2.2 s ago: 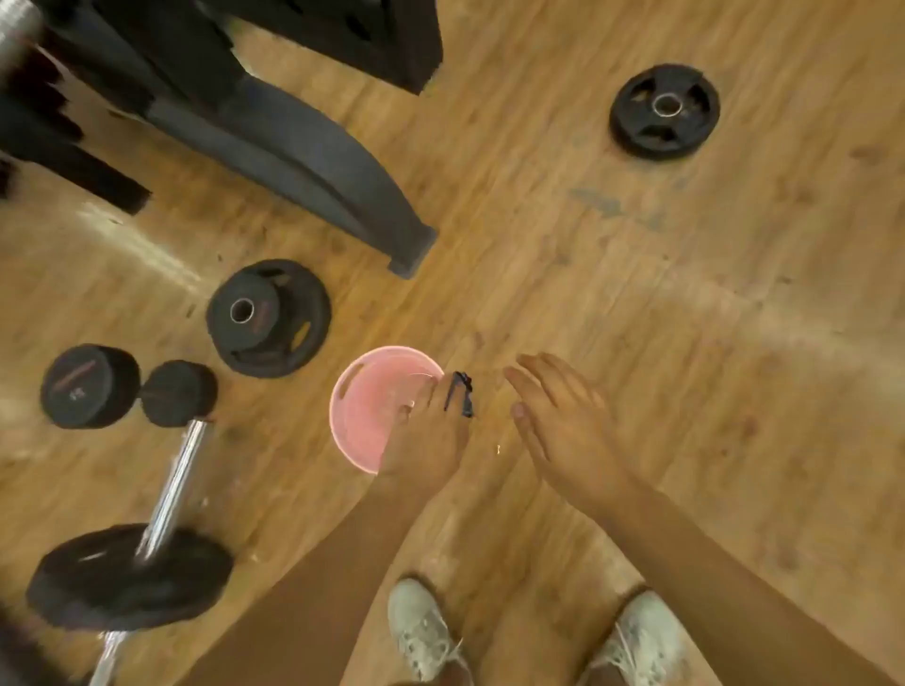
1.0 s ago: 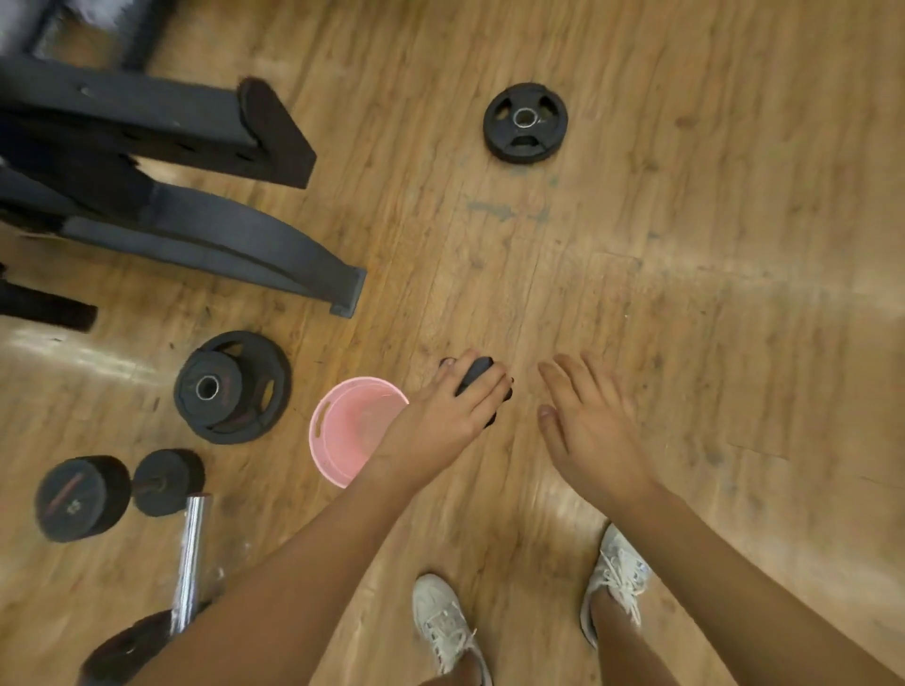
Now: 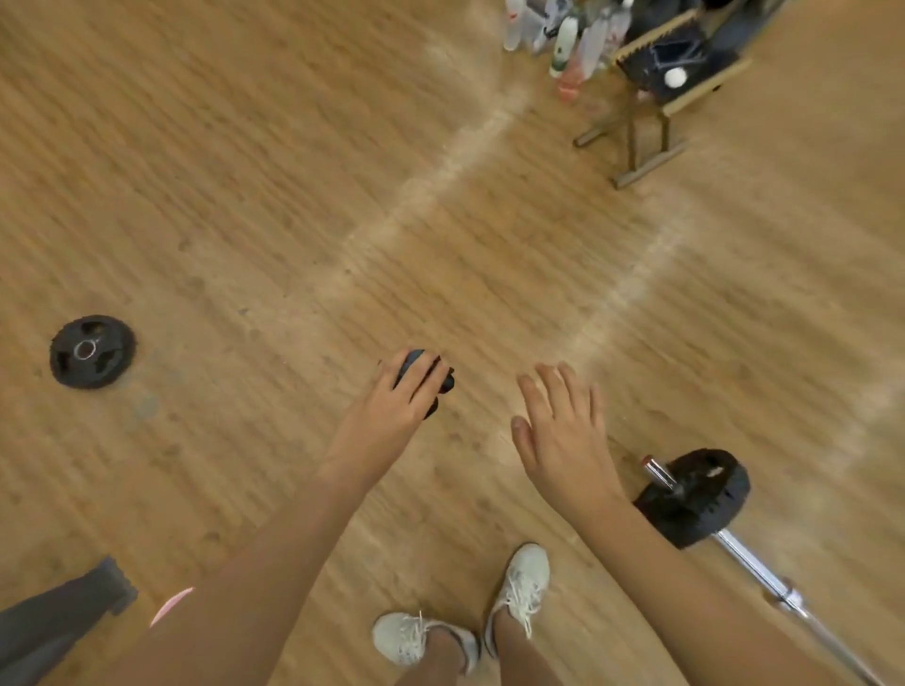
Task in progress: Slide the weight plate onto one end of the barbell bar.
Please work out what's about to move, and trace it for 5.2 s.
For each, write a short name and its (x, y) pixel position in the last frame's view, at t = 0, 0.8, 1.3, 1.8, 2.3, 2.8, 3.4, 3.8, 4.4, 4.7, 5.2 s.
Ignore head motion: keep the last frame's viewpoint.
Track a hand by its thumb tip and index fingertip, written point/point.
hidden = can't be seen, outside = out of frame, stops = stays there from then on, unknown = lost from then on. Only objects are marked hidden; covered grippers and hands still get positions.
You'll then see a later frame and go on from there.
dark rag: (424, 376) (693, 448) (717, 493) (673, 470) (672, 476) (662, 462) (663, 464) (661, 465) (657, 469) stops
steel barbell bar: (778, 588) (778, 588) (778, 588) (778, 588) (754, 566) (756, 566) (753, 564) (753, 564) (754, 564) (755, 565) (750, 573)
left hand: (398, 408)/(430, 367) (683, 461)/(711, 450) (710, 504)/(726, 491) (660, 477)/(683, 471) (662, 481)/(678, 464) (657, 467)/(662, 449) (665, 478)/(666, 459) (662, 481)/(670, 467) stops
right hand: (524, 417)/(528, 382) (738, 546)/(753, 518) (775, 603)/(776, 578) (712, 537)/(719, 521) (704, 523)/(712, 512) (705, 524)/(713, 513) (706, 524)/(714, 513) (705, 524)/(714, 512) (705, 523)/(713, 512) (703, 523)/(714, 513) (698, 530)/(712, 519)

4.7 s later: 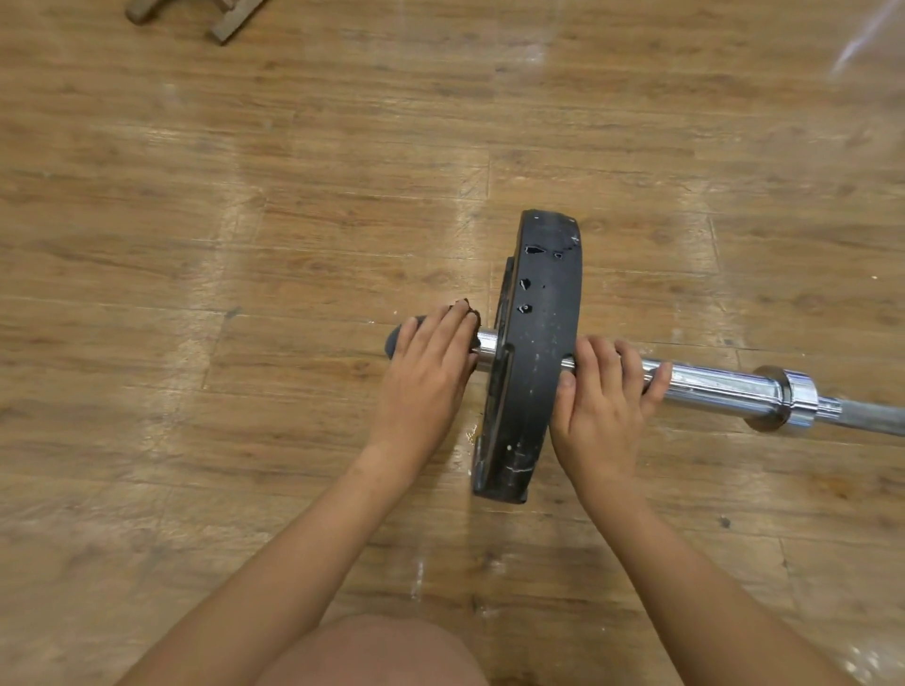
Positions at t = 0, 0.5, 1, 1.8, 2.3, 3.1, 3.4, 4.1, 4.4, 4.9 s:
dark rag: (431, 331) (422, 343) (431, 353) (434, 395) (426, 399) (408, 429) (399, 436) (399, 411) (410, 378) (430, 333)
steel barbell bar: (704, 386) (707, 405) (715, 418) (696, 441) (698, 454) (700, 475) (704, 487) (701, 459) (699, 426) (704, 378)
black weight plate: (529, 355) (525, 374) (514, 384) (518, 415) (523, 429) (523, 456) (520, 468) (522, 437) (525, 399) (526, 344)
left hand: (466, 350)/(462, 314) (453, 344)/(451, 312) (453, 387)/(452, 340) (442, 436)/(439, 388) (437, 415)/(428, 375) (439, 439)/(440, 399) (417, 456)/(412, 415) (428, 424)/(426, 385) (436, 393)/(434, 354) (461, 347)/(452, 300)
right hand: (574, 372)/(581, 341) (574, 390)/(583, 353) (582, 394)/(597, 357) (581, 427)/(591, 394) (583, 443)/(591, 406) (577, 477)/(596, 434) (574, 492)/(597, 448) (579, 462)/(591, 416) (579, 425)/(588, 383) (581, 362)/(589, 329)

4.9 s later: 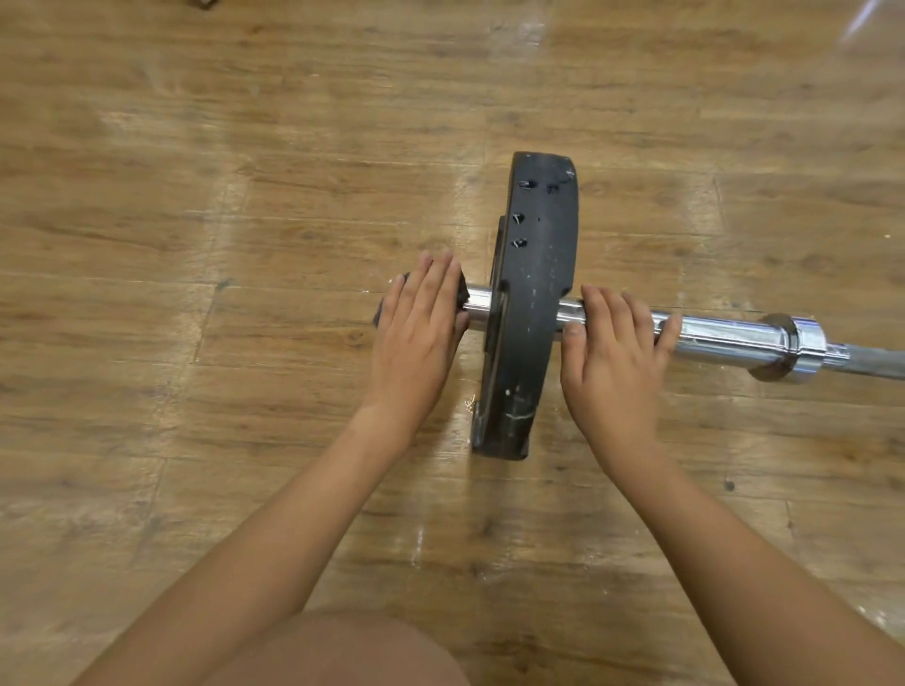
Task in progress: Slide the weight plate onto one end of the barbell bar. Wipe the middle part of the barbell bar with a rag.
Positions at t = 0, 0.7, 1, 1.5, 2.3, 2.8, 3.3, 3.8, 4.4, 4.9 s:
dark rag: (424, 294) (420, 260) (447, 247) (441, 231) (549, 94) (655, 200) (594, 257) (593, 259) (595, 266) (603, 271)
steel barbell bar: (710, 338) (709, 308) (716, 298) (751, 299) (816, 310) (834, 316) (821, 318) (827, 318) (825, 319) (802, 315)
black weight plate: (525, 306) (525, 278) (524, 264) (527, 264) (520, 269) (522, 259) (510, 266) (510, 266) (511, 267) (504, 262)
left hand: (456, 308)/(446, 259) (448, 271)/(442, 226) (466, 274)/(474, 230) (400, 264)/(454, 206) (534, 116)/(619, 54) (648, 236)/(691, 181) (614, 282)/(612, 237) (607, 282)/(588, 250) (623, 269)/(605, 245) (623, 273)/(606, 254)
right hand: (582, 322)/(591, 288) (584, 285)/(589, 261) (584, 268)/(589, 246) (581, 268)/(592, 238) (663, 274)/(665, 240) (706, 308)/(699, 278) (703, 301)/(693, 279) (702, 304)/(698, 278) (699, 305)/(703, 281) (738, 280)/(735, 267)

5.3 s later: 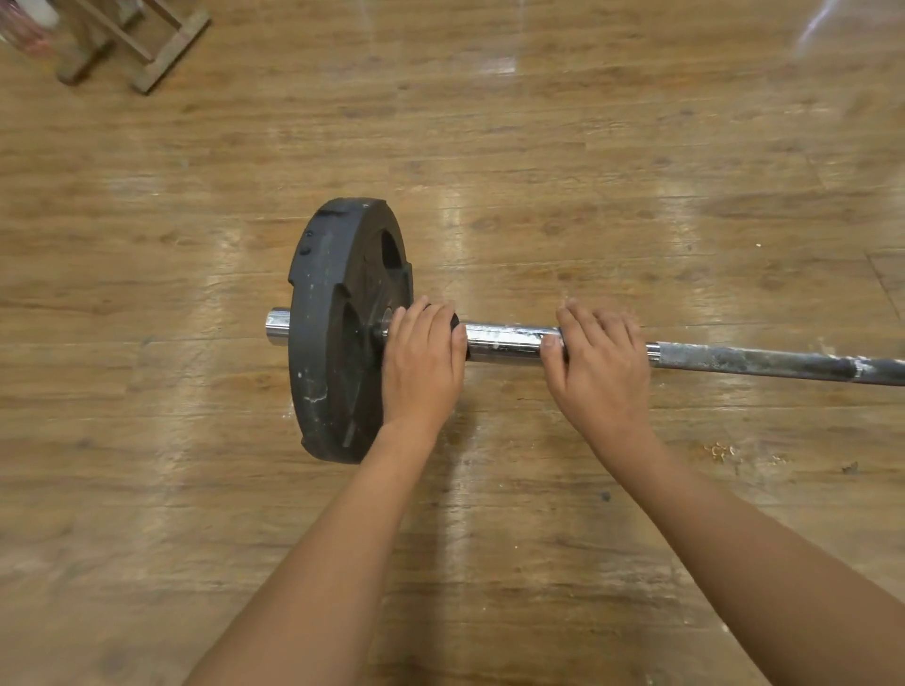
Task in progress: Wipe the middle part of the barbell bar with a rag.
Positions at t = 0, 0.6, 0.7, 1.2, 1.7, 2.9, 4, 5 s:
dark rag: (436, 322) (426, 338) (425, 336) (427, 370) (421, 399) (414, 423) (428, 384) (437, 327)
steel barbell bar: (622, 351) (630, 371) (630, 373) (632, 401) (631, 425) (625, 463) (616, 417) (625, 347)
black weight plate: (349, 330) (343, 343) (344, 344) (330, 383) (325, 406) (317, 444) (327, 396) (349, 325)
left hand: (453, 324)/(447, 311) (445, 341)/(438, 327) (440, 338)/(435, 326) (439, 376)/(426, 350) (431, 414)/(420, 378) (431, 446)/(422, 411) (440, 390)/(428, 359) (436, 349)/(435, 297)
right hand: (557, 334)/(571, 314) (549, 356)/(552, 315) (550, 357)/(554, 317) (551, 401)/(554, 353) (549, 434)/(554, 373) (553, 486)/(553, 419) (556, 447)/(552, 373) (558, 378)/(560, 302)

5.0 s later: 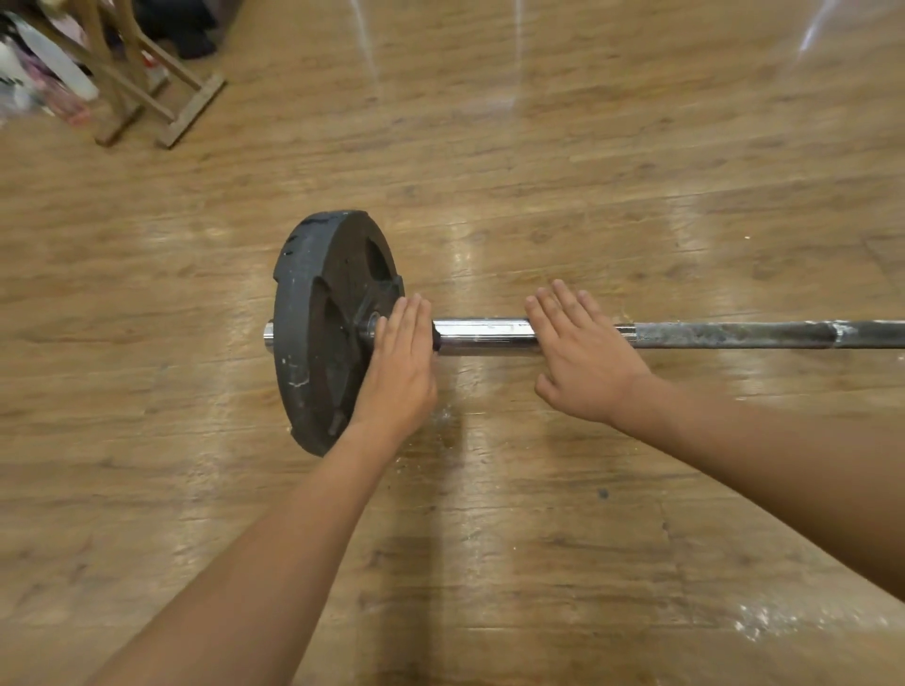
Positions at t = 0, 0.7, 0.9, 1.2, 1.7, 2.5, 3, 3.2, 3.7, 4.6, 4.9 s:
dark rag: (421, 328) (444, 284) (414, 280) (415, 284) (421, 289) (447, 286) (428, 278) (442, 274) (463, 274) (483, 250) (446, 245)
steel barbell bar: (602, 335) (603, 305) (599, 299) (600, 300) (602, 307) (600, 306) (603, 292) (599, 288) (604, 291) (596, 268) (593, 261)
black weight plate: (337, 330) (343, 296) (342, 287) (343, 290) (344, 295) (344, 292) (348, 278) (348, 274) (348, 275) (356, 252) (357, 244)
left hand: (422, 349)/(417, 300) (431, 290)/(434, 243) (405, 292)/(404, 247) (409, 303)/(406, 253) (434, 315)/(426, 272) (457, 313)/(462, 267) (443, 287)/(431, 247) (449, 288)/(442, 244) (468, 294)/(465, 251) (481, 276)/(497, 230) (464, 266)/(465, 223)
right hand: (539, 370)/(536, 297) (518, 337)/(530, 267) (517, 328)/(531, 263) (512, 329)/(530, 264) (513, 333)/(531, 267) (518, 332)/(530, 267) (519, 316)/(529, 251) (521, 313)/(528, 245) (573, 342)/(583, 268) (567, 316)/(600, 232) (570, 309)/(597, 225)

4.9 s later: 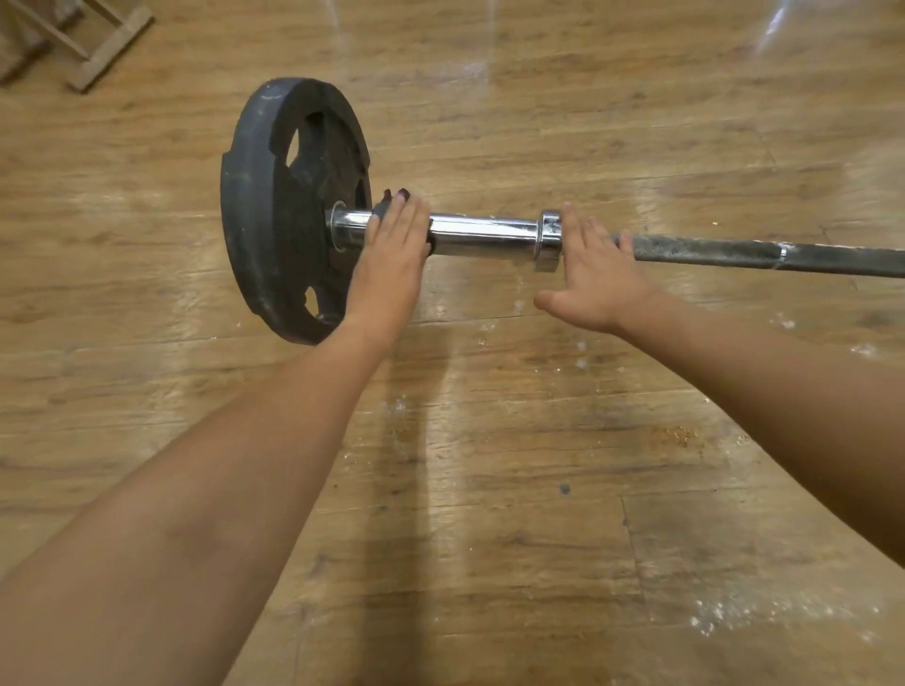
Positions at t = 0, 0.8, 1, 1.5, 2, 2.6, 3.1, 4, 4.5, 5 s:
dark rag: (400, 216) (460, 257) (471, 262) (482, 281) (469, 288) (446, 285) (457, 267) (452, 292) (468, 333) (441, 369)
steel barbell bar: (563, 240) (563, 268) (565, 276) (569, 296) (566, 306) (567, 307) (567, 284) (564, 312) (567, 348) (572, 392)
black weight plate: (296, 211) (284, 241) (286, 251) (283, 270) (278, 283) (278, 283) (287, 260) (273, 297) (255, 339) (240, 389)
left hand: (421, 241)/(422, 192) (468, 283)/(477, 223) (486, 287)/(477, 232) (488, 299)/(475, 248) (470, 311)/(466, 265) (451, 304)/(441, 259) (463, 278)/(457, 241) (462, 324)/(448, 282) (470, 361)/(460, 319) (448, 374)/(445, 346)
right hand: (536, 293)/(568, 201) (544, 338)/(566, 234) (545, 347)/(570, 243) (552, 373)/(574, 271) (551, 383)/(579, 285) (557, 383)/(574, 281) (554, 350)/(570, 249) (550, 358)/(556, 264) (554, 422)/(558, 316) (552, 476)/(566, 373)

